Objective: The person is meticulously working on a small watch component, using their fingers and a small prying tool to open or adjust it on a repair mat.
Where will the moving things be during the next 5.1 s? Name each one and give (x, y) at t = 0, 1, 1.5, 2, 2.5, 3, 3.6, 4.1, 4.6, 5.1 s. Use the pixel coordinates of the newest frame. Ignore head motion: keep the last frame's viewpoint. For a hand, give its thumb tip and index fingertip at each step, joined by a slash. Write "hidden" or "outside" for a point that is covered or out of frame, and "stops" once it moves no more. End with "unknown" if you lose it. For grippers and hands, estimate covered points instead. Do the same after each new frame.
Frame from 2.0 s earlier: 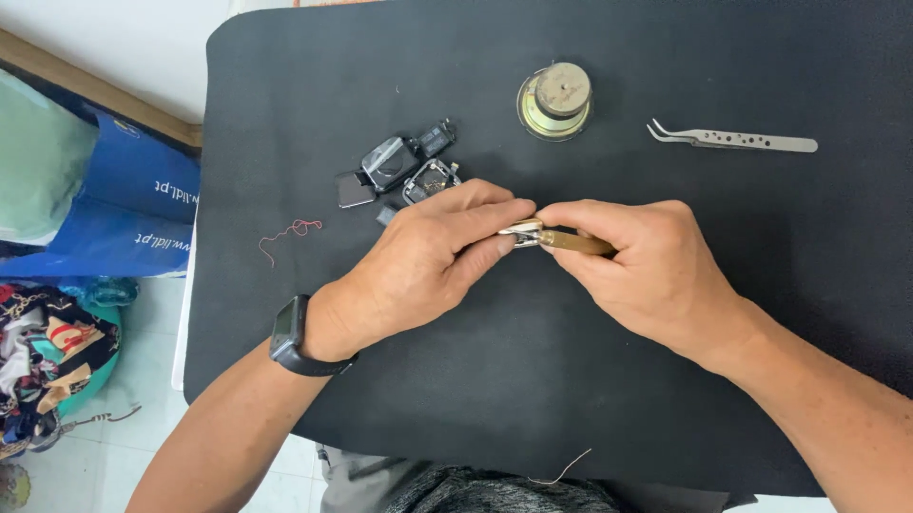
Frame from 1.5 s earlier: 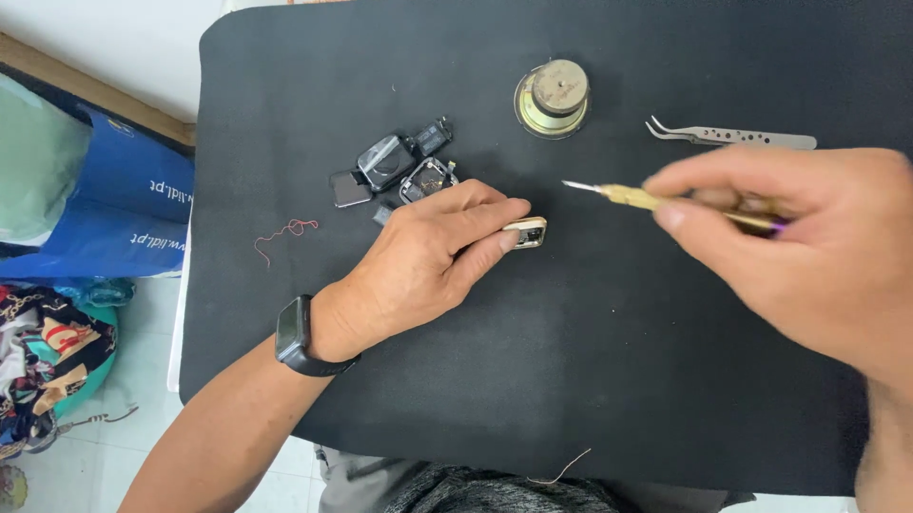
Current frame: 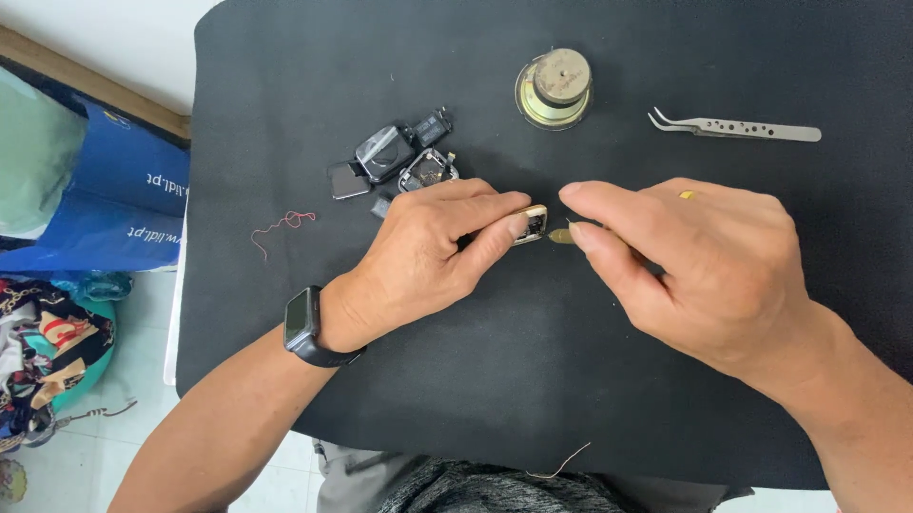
gold smartwatch casing: (528, 225) (524, 237) (521, 239) hidden hidden hidden (516, 240) hidden hidden hidden
left hand: (521, 223)/(531, 200) (520, 226)/(542, 207) (522, 226)/(534, 218) (516, 222)/(493, 247) (516, 221)/(509, 240) (519, 223)/(530, 224) (522, 225)/(536, 211) (515, 220)/(498, 244) (517, 228)/(533, 218) (517, 223)/(525, 226)
right hand: (595, 202)/(581, 201) (549, 205)/(552, 230) (558, 217)/(587, 256) (578, 224)/(538, 243) (551, 219)/(508, 235) (560, 220)/(549, 258) (580, 231)/(525, 245) (551, 205)/(557, 250) (571, 241)/(488, 249) (556, 212)/(579, 262)

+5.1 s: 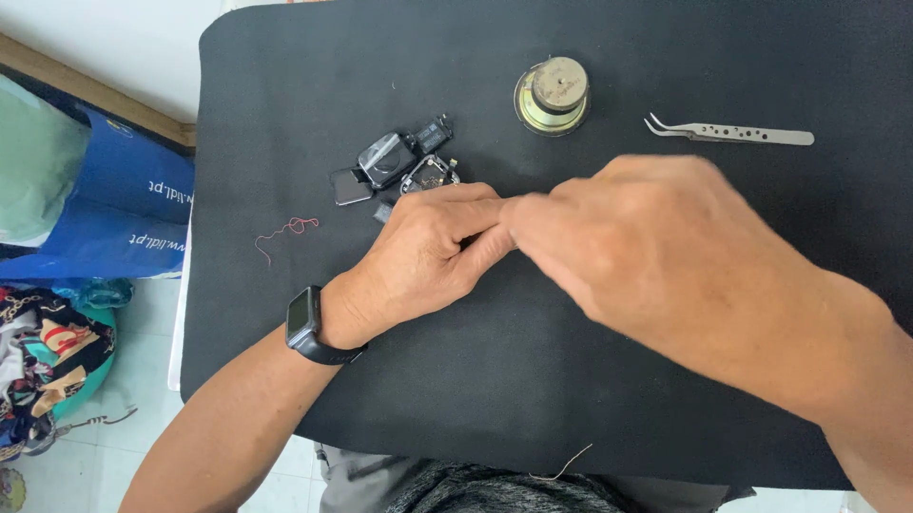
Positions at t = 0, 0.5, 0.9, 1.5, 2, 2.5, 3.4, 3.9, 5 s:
left hand: (520, 227)/(527, 230) (523, 231)/(535, 224) (519, 228)/(498, 248) (518, 227)/(482, 251) (514, 225)/(535, 222) (516, 223)/(484, 251) (516, 227)/(531, 224) (514, 226)/(486, 250) (516, 227)/(517, 239)
right hand: (558, 216)/(581, 265) (576, 222)/(548, 255) (560, 218)/(509, 232) (536, 199)/(544, 236) (566, 249)/(470, 250) (546, 212)/(541, 243) (561, 222)/(513, 240) (549, 200)/(573, 256) (549, 227)/(503, 242)

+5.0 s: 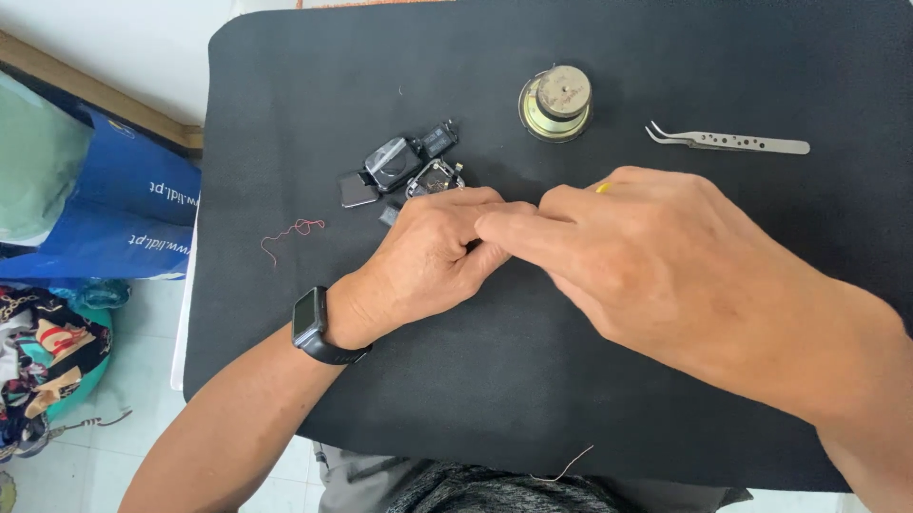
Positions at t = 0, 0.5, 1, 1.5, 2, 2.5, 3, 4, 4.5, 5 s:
gold smartwatch casing: hidden hidden hidden (533, 234) (528, 236) (530, 221) (540, 216) (550, 220) stops
brass-handled prying knife: hidden hidden hidden (569, 246) (679, 147) (631, 153) (614, 169) (687, 163) (708, 194) (697, 196)
left hand: (522, 230)/(521, 242) (521, 228)/(520, 238) (520, 228)/(487, 251) (523, 231)/(538, 223) (508, 226)/(534, 207) (511, 216)/(524, 210) (514, 221)/(533, 211) (523, 234)/(540, 210) (525, 226)/(544, 205) (528, 233)/(550, 213)
right hand: (555, 230)/(510, 244) (550, 224)/(509, 242) (549, 220)/(522, 238) (584, 229)/(574, 233) (708, 118)/(674, 98) (581, 224)/(556, 199) (562, 230)/(547, 208) (692, 194)/(637, 141) (719, 169)/(707, 211) (679, 199)/(687, 137)

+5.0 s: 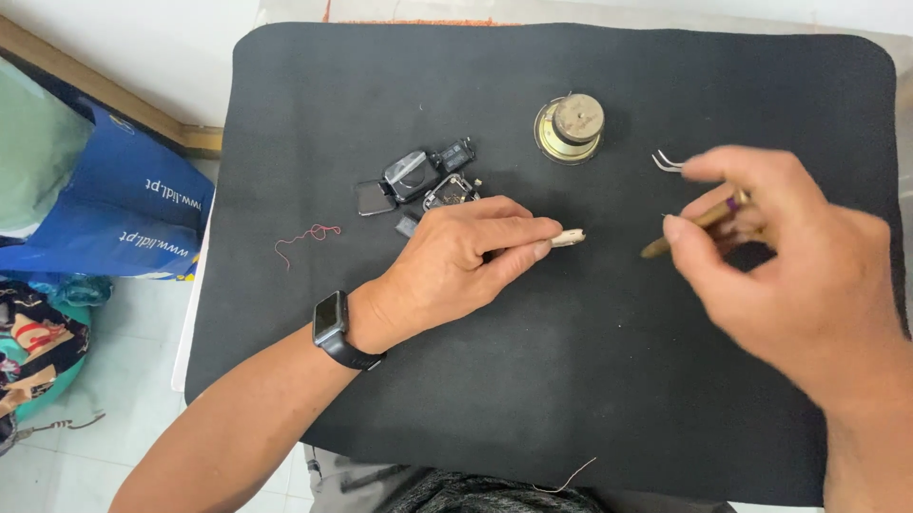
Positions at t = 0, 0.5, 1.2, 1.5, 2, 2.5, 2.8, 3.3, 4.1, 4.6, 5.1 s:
gold smartwatch casing: (564, 238) (564, 234) (563, 236) (547, 242) (545, 241) (544, 241) (544, 241) hidden hidden (547, 239) (547, 241)
brass-handled prying knife: (702, 221) (622, 242) (620, 239) hidden hidden hidden hidden hidden hidden hidden hidden
left hand: (542, 247)/(563, 230) (543, 239)/(560, 223) (546, 241)/(560, 222) (544, 238)/(555, 231) (537, 239)/(538, 246) (540, 239)/(556, 226) (540, 238)/(557, 221) (534, 234)/(535, 245) (542, 239)/(548, 235) (539, 238)/(561, 218) (539, 236)/(563, 215)
right hand: (685, 223)/(695, 166) (608, 224)/(627, 233) (589, 220)/(615, 239) (574, 196)/(606, 243) (563, 211)/(594, 240) (587, 219)/(538, 205) (560, 198)/(576, 218) (585, 236)/(534, 245) (557, 203)/(589, 230) (583, 222)/(581, 245) (563, 204)/(589, 224)

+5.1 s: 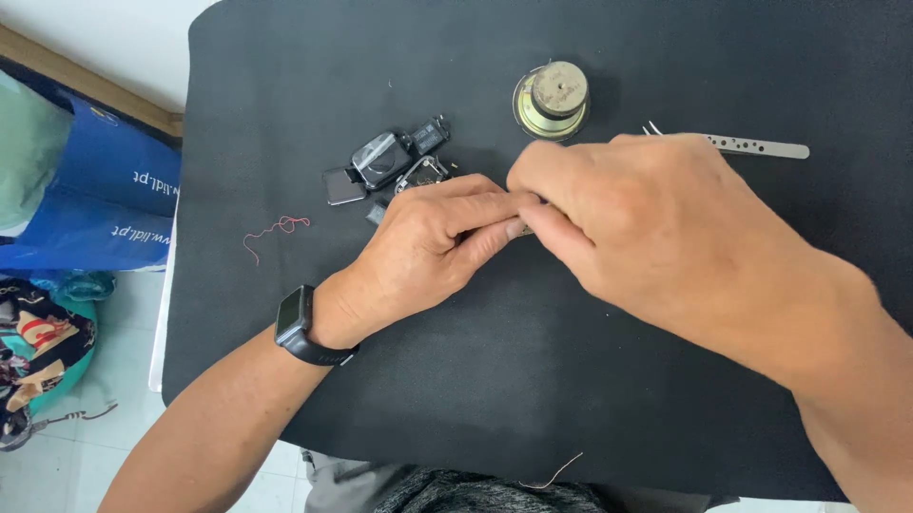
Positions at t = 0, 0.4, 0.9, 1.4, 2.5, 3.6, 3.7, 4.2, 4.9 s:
left hand: (517, 223)/(543, 199) (520, 225)/(540, 211) (517, 227)/(542, 205) (518, 226)/(538, 214) (521, 228)/(542, 211) (518, 227)/(542, 209) (517, 228)/(540, 196) (517, 226)/(530, 228) (519, 228)/(544, 196)
right hand: (540, 188)/(567, 209) (559, 219)/(534, 225) (528, 217)/(535, 219) (569, 227)/(522, 234) (549, 211)/(547, 226) (534, 198)/(551, 186) (558, 201)/(541, 200) (554, 224)/(483, 196) (557, 196)/(594, 224)

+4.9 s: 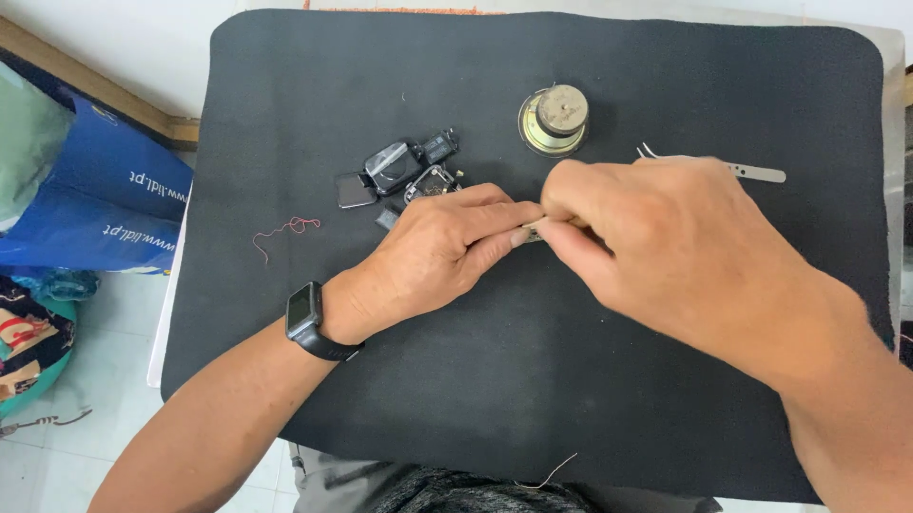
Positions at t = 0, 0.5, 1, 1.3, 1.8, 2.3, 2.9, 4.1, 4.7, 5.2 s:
left hand: (524, 235)/(547, 207) (522, 236)/(551, 211) (524, 234)/(529, 241) (523, 236)/(537, 232) (523, 232)/(530, 231) (522, 235)/(527, 241) (522, 233)/(546, 221) (520, 233)/(542, 207) stops
right hand: (560, 207)/(594, 233) (561, 208)/(532, 199) (561, 229)/(510, 214) (569, 240)/(509, 230) (536, 206)/(558, 198) (560, 235)/(507, 219) (542, 199)/(543, 213) (572, 203)/(542, 209) (565, 204)/(531, 195) (562, 207)/(528, 187)

